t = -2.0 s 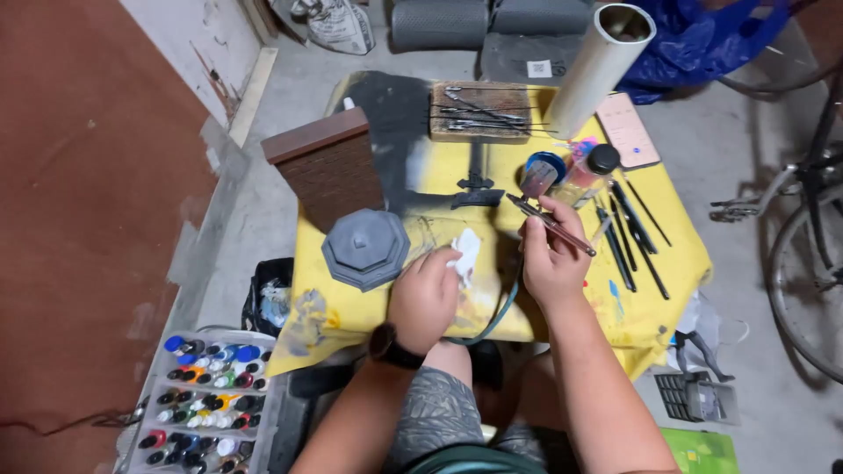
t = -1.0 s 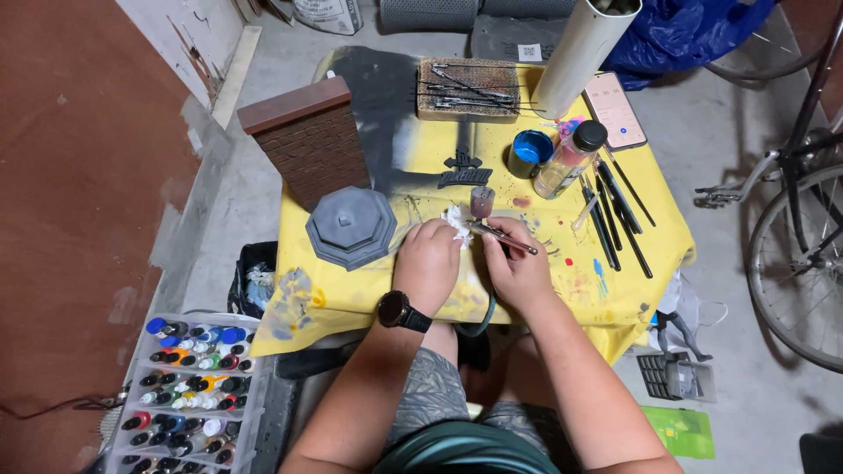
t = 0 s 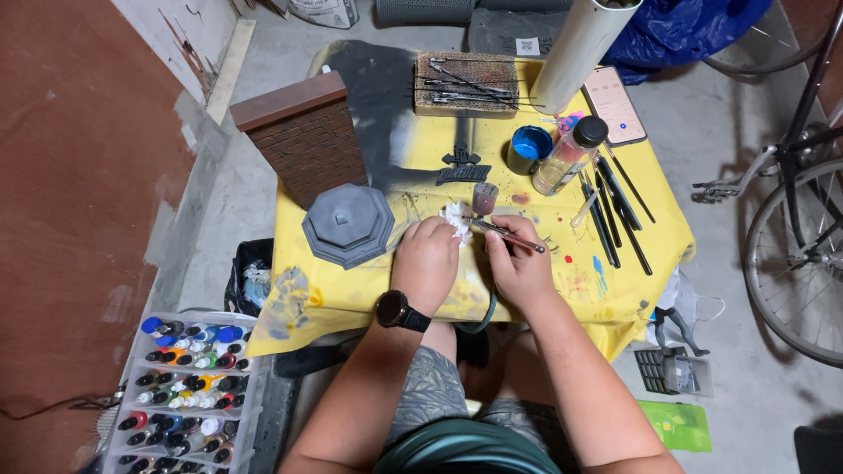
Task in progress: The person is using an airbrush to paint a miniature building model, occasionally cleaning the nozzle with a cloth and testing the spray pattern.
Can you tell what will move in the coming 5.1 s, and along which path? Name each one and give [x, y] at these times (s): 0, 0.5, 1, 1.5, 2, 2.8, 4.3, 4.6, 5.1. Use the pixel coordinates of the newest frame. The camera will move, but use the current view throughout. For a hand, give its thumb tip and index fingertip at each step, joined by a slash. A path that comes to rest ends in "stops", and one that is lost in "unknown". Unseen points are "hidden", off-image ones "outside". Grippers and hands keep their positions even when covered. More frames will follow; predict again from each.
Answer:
left hand: [457, 239]/[453, 230] [451, 238]/[454, 235] [453, 243]/[456, 244] [463, 254]/[459, 239] [459, 256]/[459, 239] [459, 257]/[459, 240] [462, 234]/[460, 218] stops

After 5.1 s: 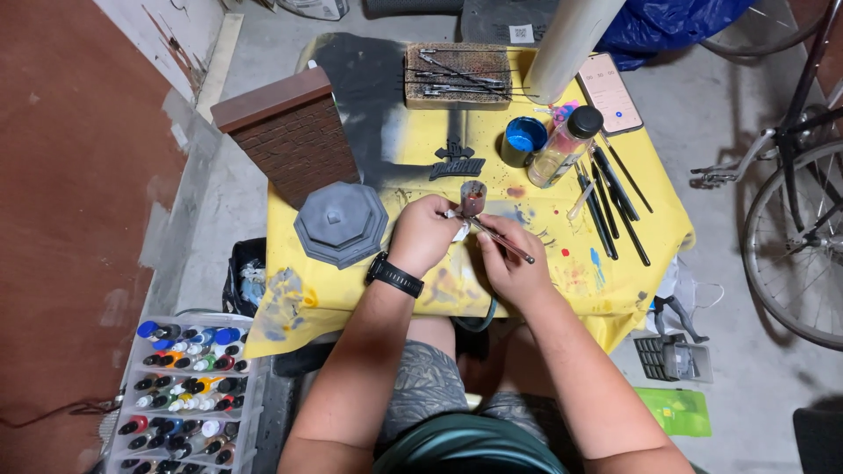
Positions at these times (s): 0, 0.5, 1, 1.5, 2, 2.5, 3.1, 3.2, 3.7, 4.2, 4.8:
red airbrush with paint cup: [490, 233] [491, 231] [491, 230] [491, 230] [492, 231] [523, 222] [516, 235] [512, 239] [512, 242] [525, 228] [527, 227]
left hand: [456, 224]/[458, 216] [460, 222]/[457, 216] [460, 222]/[457, 214] [459, 222]/[456, 214] [459, 222]/[456, 214] [453, 230]/[448, 218] [459, 262]/[456, 235] stops
right hand: [482, 232]/[483, 217] [484, 231]/[486, 218] [484, 231]/[487, 219] [484, 231]/[487, 219] [484, 231]/[486, 218] [514, 221]/[517, 200] [507, 234]/[507, 219] [505, 239]/[505, 222] [504, 242]/[505, 228] [514, 225]/[517, 213] [518, 225]/[521, 213]

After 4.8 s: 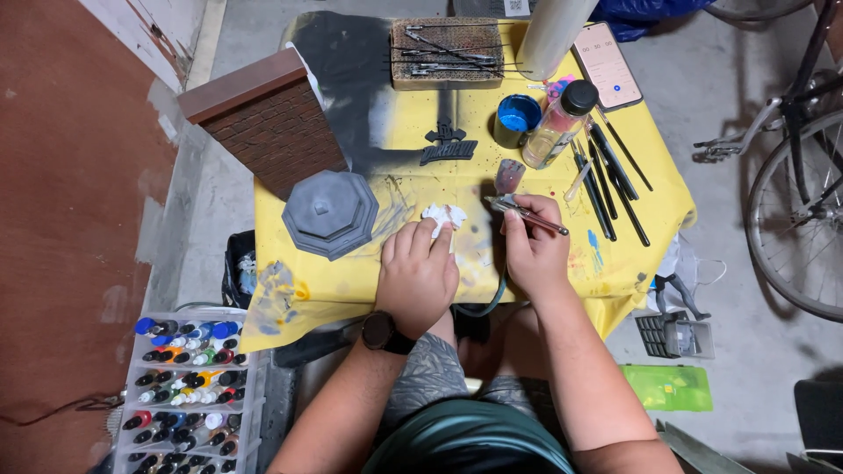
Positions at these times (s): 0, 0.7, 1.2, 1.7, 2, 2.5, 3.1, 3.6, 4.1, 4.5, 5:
red airbrush with paint cup: [523, 213] [528, 215] [531, 216] [534, 217] [536, 215] [541, 216] [534, 229] [515, 198] [473, 172] [454, 163] [455, 160]
crumpled white tissue: [444, 216] [444, 217] [464, 194] [441, 116] stops
brick wall model with grey octagonal base: [281, 144] [281, 144] [281, 144] [281, 144] [281, 144] [302, 150] [361, 190] [365, 197] stops
left hand: [450, 252]/[449, 225] [450, 253]/[449, 228] [450, 197]/[448, 198] [454, 182]/[453, 171] [261, 198]/[222, 190] [296, 179]/[287, 160] [352, 222]/[349, 212] [358, 231]/[350, 233] [359, 232]/[349, 239] stops
right hand: [514, 211]/[517, 198] [519, 212]/[523, 196] [524, 213]/[531, 192] [525, 214]/[528, 193] [528, 215]/[534, 196] [532, 214]/[538, 195] [522, 221]/[531, 200] [506, 196]/[513, 169] [460, 165]/[463, 138] [440, 157]/[443, 132] [441, 154]/[446, 134]

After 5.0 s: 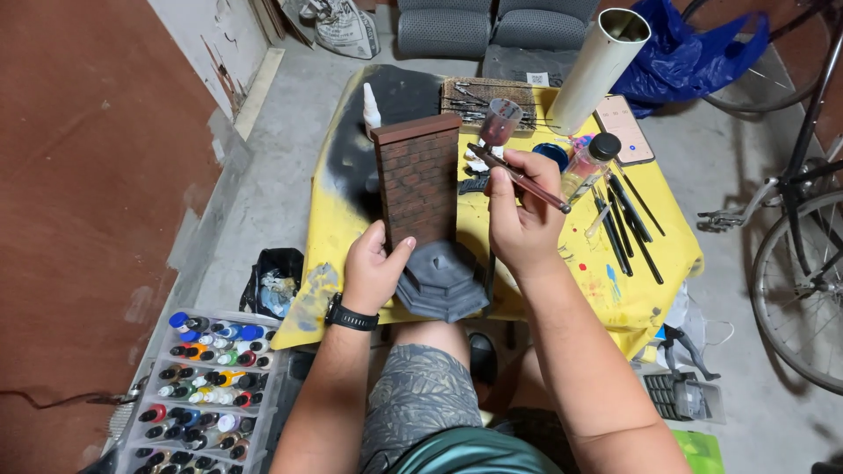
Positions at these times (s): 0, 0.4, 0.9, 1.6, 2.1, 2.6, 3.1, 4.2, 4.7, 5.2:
red airbrush with paint cup: [512, 175] [513, 174] [516, 175] [540, 216] [508, 191] [486, 191] [483, 196] [507, 174] [498, 194] [484, 202]
brick wall model with grey octagonal base: [421, 205] [421, 205] [422, 205] [412, 187] [434, 190] stops
left hand: [411, 236]/[403, 242] [413, 235]/[402, 244] [411, 237]/[405, 239] [411, 228]/[395, 244] [444, 232]/[423, 246] stops
right hand: [501, 170]/[508, 154] [501, 169]/[509, 153] [505, 170]/[512, 153] [527, 208]/[535, 184] [497, 186]/[503, 163] [473, 185]/[480, 168] [470, 192]/[476, 176] [500, 170]/[508, 154] [486, 188]/[491, 166] [478, 197]/[484, 181]

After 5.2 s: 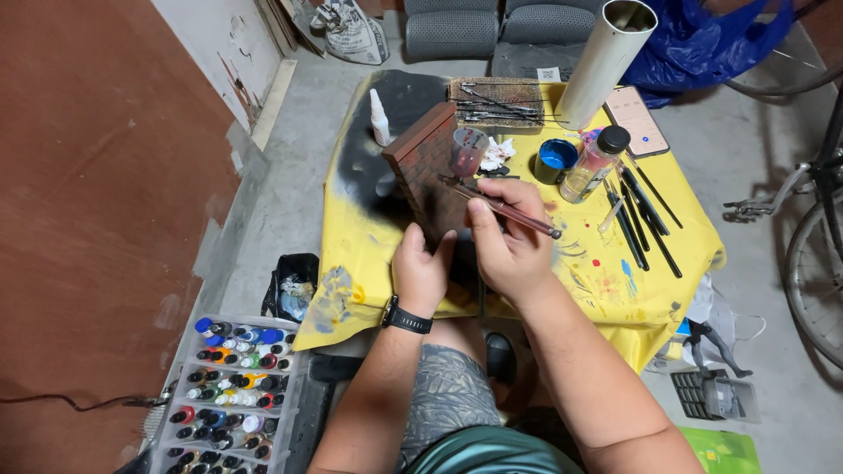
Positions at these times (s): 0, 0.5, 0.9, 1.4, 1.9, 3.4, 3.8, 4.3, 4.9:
red airbrush with paint cup: [487, 201] [500, 195] [509, 186] [519, 170] [517, 172] [514, 179] [506, 184] [488, 201] [490, 207]
right hand: [481, 197]/[487, 181] [489, 192]/[494, 179] [500, 182]/[508, 167] [510, 167]/[514, 150] [508, 171]/[512, 155] [502, 177]/[507, 162] [496, 185]/[501, 171] [479, 201]/[482, 187] [479, 204]/[484, 190]

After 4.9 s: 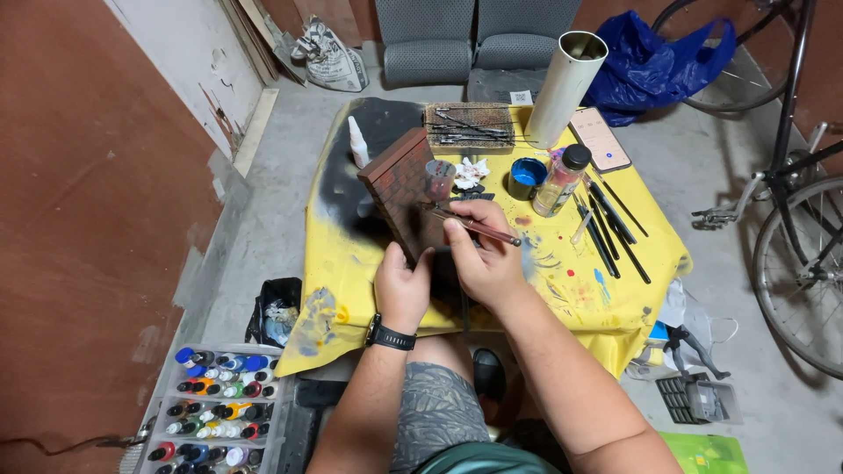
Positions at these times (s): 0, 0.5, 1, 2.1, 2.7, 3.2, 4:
red airbrush with paint cup: [462, 221] [480, 209] [493, 197] [459, 239] [456, 242] [461, 237] [489, 213]
right hand: [452, 219]/[456, 206] [471, 206]/[474, 194] [484, 193]/[488, 181] [450, 236]/[450, 220] [446, 239]/[449, 224] [455, 233]/[458, 221] [483, 209]/[487, 196]

